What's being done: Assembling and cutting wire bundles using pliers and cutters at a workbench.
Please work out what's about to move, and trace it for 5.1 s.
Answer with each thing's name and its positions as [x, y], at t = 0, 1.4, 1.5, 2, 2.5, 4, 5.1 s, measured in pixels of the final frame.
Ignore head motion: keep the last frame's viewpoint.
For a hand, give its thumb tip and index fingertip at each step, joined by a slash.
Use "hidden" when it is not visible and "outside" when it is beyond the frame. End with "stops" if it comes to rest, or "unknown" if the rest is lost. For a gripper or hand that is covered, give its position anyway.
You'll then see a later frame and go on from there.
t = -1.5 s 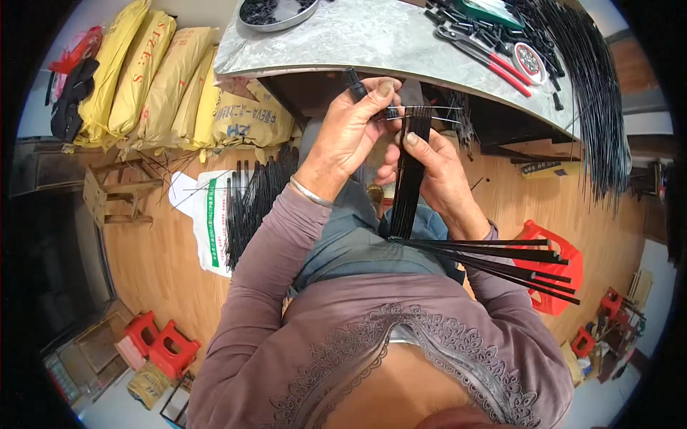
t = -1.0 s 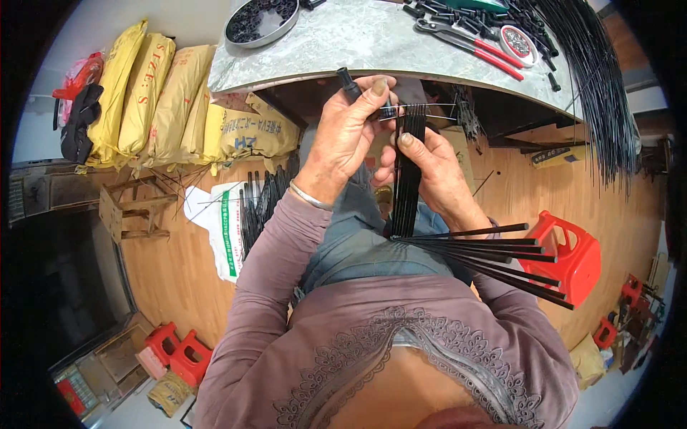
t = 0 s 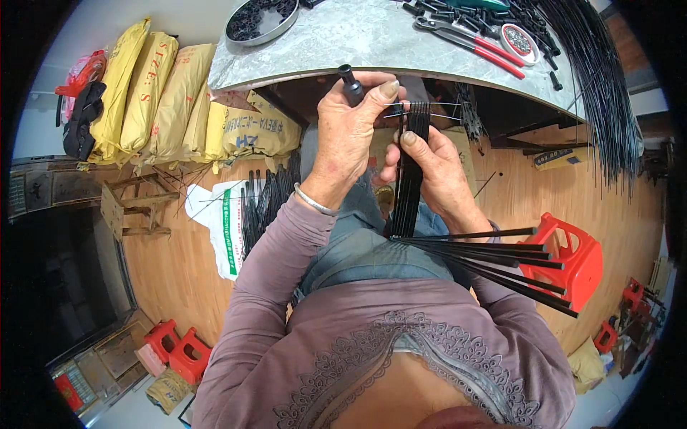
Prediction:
black plastic umbrella runner: [351, 85] [346, 82] [347, 81] [354, 112] [350, 107] [357, 112] [368, 69]
thin silver binding wire: [421, 108] [417, 107] [416, 108] [421, 104] [409, 106] [398, 109] [414, 108]
left hand: [392, 87]/[389, 78] [386, 83]/[382, 80] [387, 84]/[382, 80] [382, 111]/[378, 104] [388, 116]/[383, 104] [386, 120]/[386, 108] [343, 34]/[395, 64]
right hand: [406, 131]/[394, 133] [400, 130]/[388, 130] [400, 130]/[389, 128] [400, 131]/[391, 130] [387, 148]/[389, 150] [396, 147]/[386, 162] [397, 134]/[394, 116]

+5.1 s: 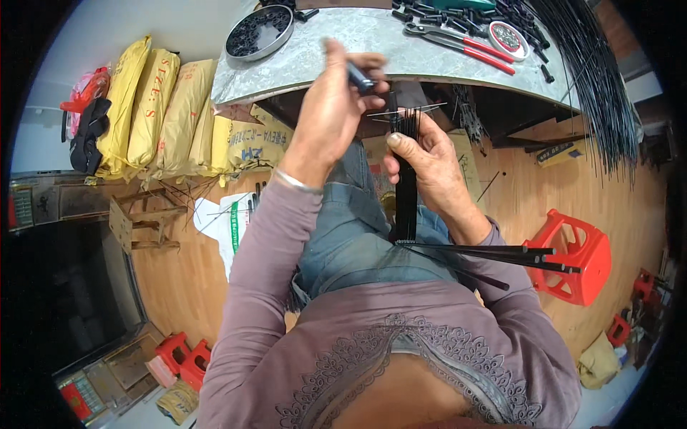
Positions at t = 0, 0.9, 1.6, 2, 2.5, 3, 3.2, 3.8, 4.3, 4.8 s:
black plastic umbrella runner: [359, 77] [386, 83] [384, 82] [385, 84] [382, 86] [382, 87] [381, 87] [375, 86] [383, 89] [388, 89]
thin silver binding wire: [406, 112] [407, 110] [408, 110] [404, 108] [402, 109] [394, 112] [389, 113] [399, 110] [396, 116] [408, 114]
left hand: [331, 46]/[384, 70] [388, 71]/[401, 68] [387, 73]/[396, 63] [381, 75]/[397, 66] [374, 80]/[396, 70] [373, 82]/[395, 74] [373, 78]/[394, 75] [390, 121]/[383, 106] [392, 127]/[392, 105] [394, 129]/[398, 105]
right hand: [390, 138]/[387, 121] [393, 132]/[391, 126] [391, 130]/[390, 124] [390, 129]/[390, 124] [389, 131]/[387, 124] [390, 130]/[386, 128] [390, 129]/[385, 129] [386, 137]/[384, 135] [391, 142]/[388, 148] [403, 135]/[384, 130]

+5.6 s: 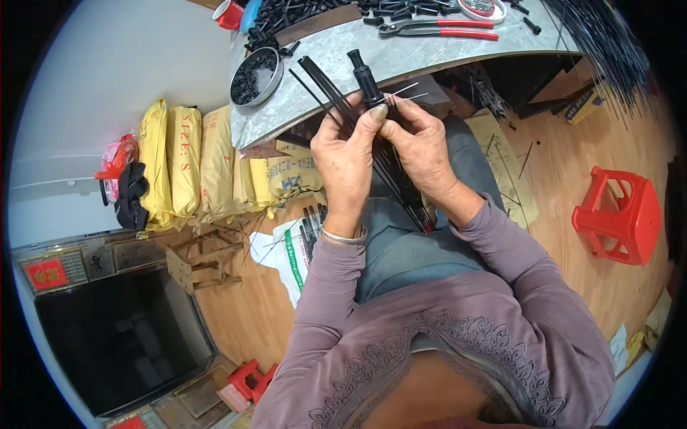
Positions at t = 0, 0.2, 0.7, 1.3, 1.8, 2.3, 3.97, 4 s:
bundle of black umbrella ribs: [393, 177] [393, 179] [399, 177] [402, 181] [399, 182] [398, 182] [407, 179] [406, 179]
black plastic umbrella runner: [365, 79] [357, 81] [363, 86] [360, 89] [356, 91] [356, 92] [378, 88] [378, 88]
thin silver binding wire: [395, 97] [390, 100] [388, 111] [390, 115] [385, 114] [382, 114] [406, 114] [406, 114]
left hand: [376, 109]/[363, 97] [371, 111]/[359, 99] [374, 121]/[360, 107] [370, 125]/[364, 110] [371, 126]/[360, 112] [369, 129]/[358, 113] [387, 114]/[392, 102] [387, 114]/[391, 101]
right hand: [377, 120]/[377, 100] [376, 123]/[378, 99] [384, 127]/[389, 141] [384, 139]/[398, 151] [380, 139]/[400, 152] [379, 133]/[386, 147] [388, 139]/[409, 145] [389, 137]/[411, 143]

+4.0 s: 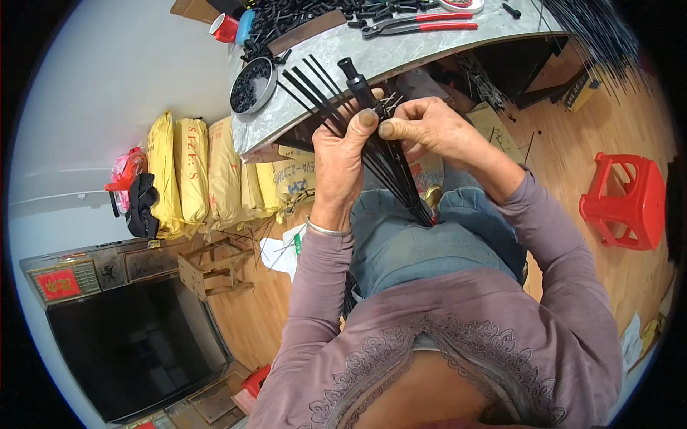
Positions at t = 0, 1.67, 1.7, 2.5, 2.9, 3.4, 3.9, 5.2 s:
bundle of black umbrella ribs: [393, 169] [376, 158] [376, 159] [378, 162] [370, 161] [364, 161] [367, 163] [359, 162]
black plastic umbrella runner: [357, 86] [338, 86] [337, 85] [339, 92] [333, 101] [321, 93] [326, 91] [335, 93]
red-handled cutting pliers: [418, 25] [418, 25] [418, 25] [418, 25] [414, 29] outside [423, 108] [436, 153]
thin silver binding wire: [388, 107] [367, 102] [367, 103] [373, 116] [365, 121] [356, 119] [359, 116] [367, 121]
left hand: [366, 109]/[372, 96] [334, 101]/[366, 86] [335, 102]/[367, 87] [347, 104]/[374, 106] [342, 120]/[367, 113] [323, 103]/[360, 114] [324, 106]/[362, 112] [333, 115]/[372, 118]
right hand: [374, 131]/[397, 136] [374, 121]/[378, 92] [377, 118]/[379, 92] [382, 112]/[385, 123] [413, 34]/[421, 24] [415, 10]/[419, 12] [445, 118]/[431, 99] [463, 184]/[457, 171]

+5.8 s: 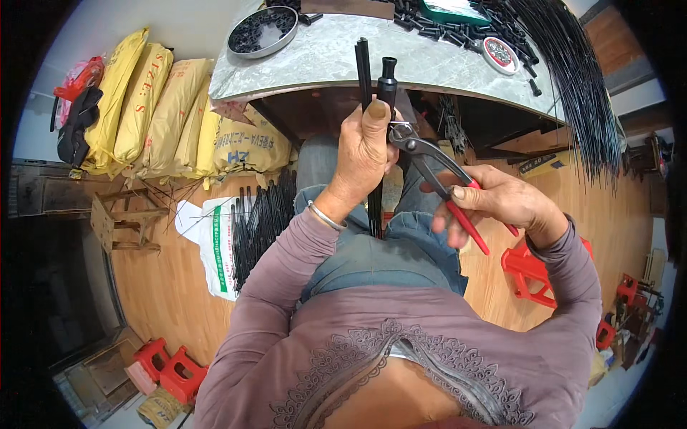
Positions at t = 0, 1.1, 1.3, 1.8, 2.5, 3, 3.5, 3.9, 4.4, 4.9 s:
black plastic umbrella runner: [388, 84] [396, 82] [382, 80] [384, 89] [354, 79] [353, 79] [362, 81] [364, 81] [368, 86] [378, 92]
red-handled cutting pliers: [445, 180] [466, 151] [458, 145] [436, 109] [445, 129] [444, 146] [439, 162] [450, 155] [462, 155] [465, 158]
thin silver binding wire: [396, 123] [405, 123] [394, 117] [396, 125] [386, 117] [380, 111] [381, 115] [382, 119] [384, 123] [387, 122]
left hand: [374, 101]/[401, 129] [389, 98]/[406, 127] [375, 96]/[402, 121] [372, 107]/[398, 129] [352, 88]/[372, 118] [375, 88]/[371, 120] [386, 94]/[378, 122] [382, 98]/[389, 117] [364, 103]/[389, 121] [404, 125]/[402, 128]
right hand: [449, 189]/[431, 195] [473, 171]/[482, 159] [460, 168]/[471, 160] [390, 138]/[397, 121] [450, 156]/[464, 130] [452, 172]/[454, 155] [428, 186]/[433, 160] [451, 189]/[444, 160] [460, 193]/[458, 177] [475, 181]/[472, 163]

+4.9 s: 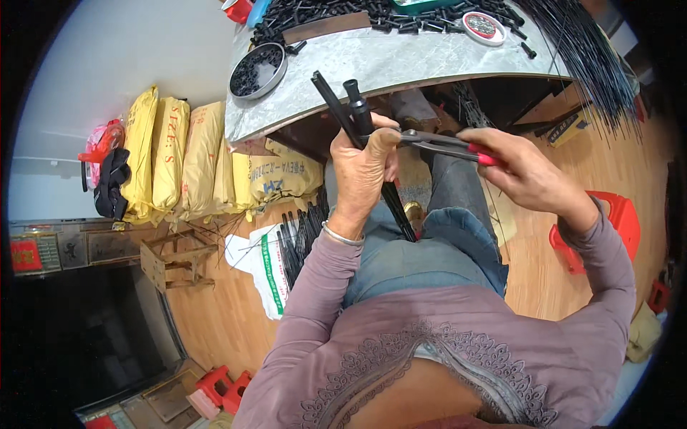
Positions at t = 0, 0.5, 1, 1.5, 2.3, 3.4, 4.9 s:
bundle of black umbrella ribs: [381, 175] [384, 175] [383, 178] [379, 178] [368, 177] [367, 160] [363, 163]
black plastic umbrella runner: [359, 106] [355, 100] [359, 106] [362, 104] [356, 104] [343, 91] [338, 101]
red-handled cutting pliers: [451, 147] [445, 144] [447, 147] [454, 175] [438, 165] [464, 76] [400, 86]
left hand: [389, 130]/[393, 132] [359, 124]/[393, 126] [365, 123]/[394, 129] [363, 127]/[400, 129] [341, 121]/[391, 136] [339, 97]/[381, 110] [332, 116]/[366, 107]
right hand: [481, 164]/[472, 147] [477, 169]/[470, 156] [482, 188]/[467, 156] [493, 212]/[489, 213] [453, 189]/[439, 193] [480, 76]/[479, 70] [372, 91]/[366, 114]

